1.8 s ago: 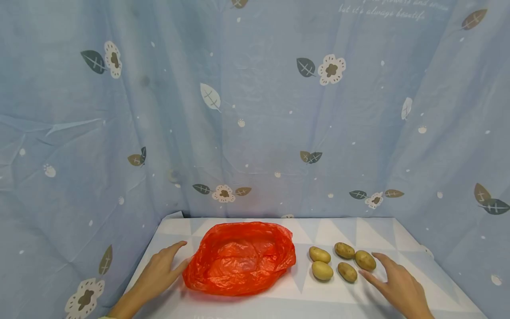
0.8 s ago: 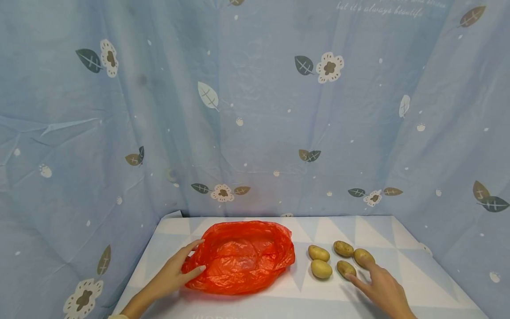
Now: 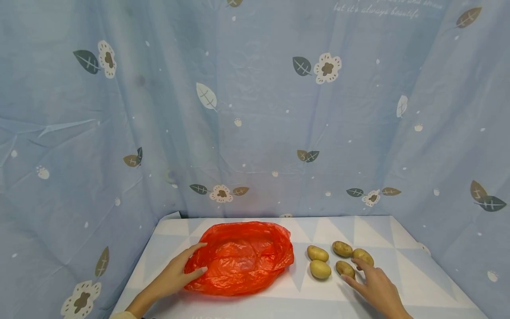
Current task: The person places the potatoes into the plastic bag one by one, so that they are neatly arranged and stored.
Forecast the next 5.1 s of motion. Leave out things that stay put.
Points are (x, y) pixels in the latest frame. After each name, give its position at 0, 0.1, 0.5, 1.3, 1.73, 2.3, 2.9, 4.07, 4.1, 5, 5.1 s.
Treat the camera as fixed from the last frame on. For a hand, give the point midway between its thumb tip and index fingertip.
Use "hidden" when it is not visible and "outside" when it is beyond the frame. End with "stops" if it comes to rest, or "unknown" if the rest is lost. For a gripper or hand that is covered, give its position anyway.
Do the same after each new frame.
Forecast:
yellow potato: (363, 258) (363, 258) (363, 258) (363, 258) (363, 258) (362, 258) (363, 258) (347, 246) (346, 246) (323, 245) (319, 244)
right hand: (346, 269) (346, 269) (350, 264) (362, 257) (360, 257) (359, 255) (360, 256) (343, 246) (342, 246) (317, 244) (314, 244)

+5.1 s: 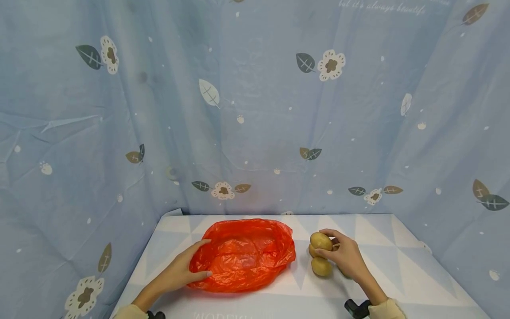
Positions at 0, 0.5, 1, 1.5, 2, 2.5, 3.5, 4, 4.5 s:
yellow potato: (321, 242) (309, 241) (297, 240) (282, 240) (269, 243) (257, 246) (234, 248) (230, 247) (228, 246)
right hand: (316, 242) (304, 241) (291, 241) (276, 242) (263, 244) (251, 247) (228, 249) (224, 249) (222, 248)

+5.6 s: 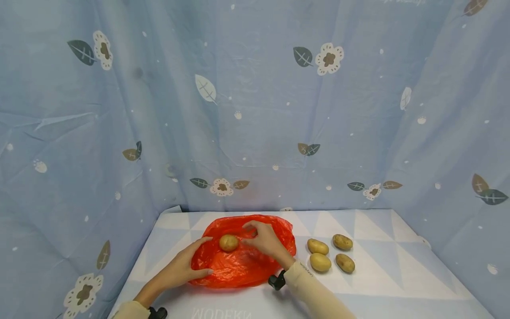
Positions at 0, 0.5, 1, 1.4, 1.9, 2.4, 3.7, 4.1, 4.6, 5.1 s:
yellow potato: (320, 262) (320, 262) (320, 262) (320, 262) (320, 262) (320, 262) (319, 262) (318, 263) (316, 258) (308, 257)
right hand: (240, 236) (261, 235) (282, 239) (294, 244) (308, 250) (316, 256) (313, 263) (313, 263) (310, 259) (302, 257)

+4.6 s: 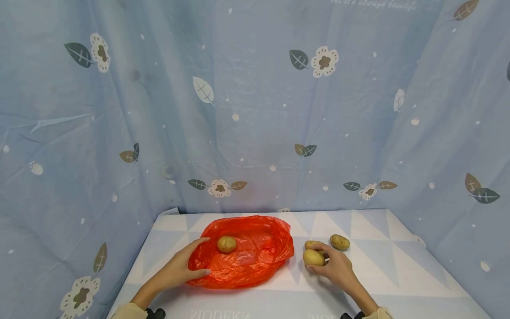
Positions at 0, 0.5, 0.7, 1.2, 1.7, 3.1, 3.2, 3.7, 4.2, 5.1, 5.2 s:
yellow potato: (313, 258) (306, 257) (305, 256) (296, 252) (289, 249) (260, 251) (259, 252) (246, 252) (237, 253) (226, 259) (225, 259)
right hand: (307, 259) (300, 257) (298, 256) (290, 253) (283, 251) (254, 253) (251, 253) (239, 253) (229, 255) (219, 260) (218, 260)

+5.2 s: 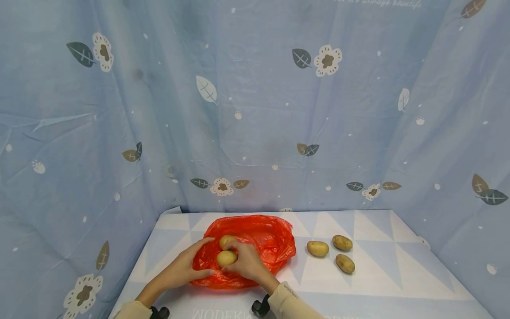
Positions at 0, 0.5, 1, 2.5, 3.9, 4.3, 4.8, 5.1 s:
right hand: (220, 260) (218, 260) (227, 252) (307, 244) (314, 248) (313, 250) (315, 245) (314, 242)

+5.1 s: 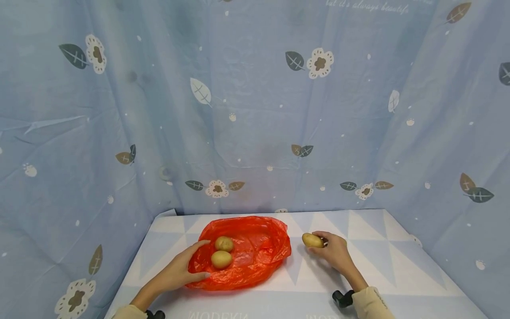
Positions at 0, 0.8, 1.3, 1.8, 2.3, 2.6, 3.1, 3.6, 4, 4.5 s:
yellow potato: (312, 241) (304, 237) (295, 237) (282, 238) (273, 239) (266, 238) (255, 240) (248, 243) stops
right hand: (309, 242) (301, 240) (291, 240) (279, 240) (268, 241) (261, 241) (250, 241) (243, 245) stops

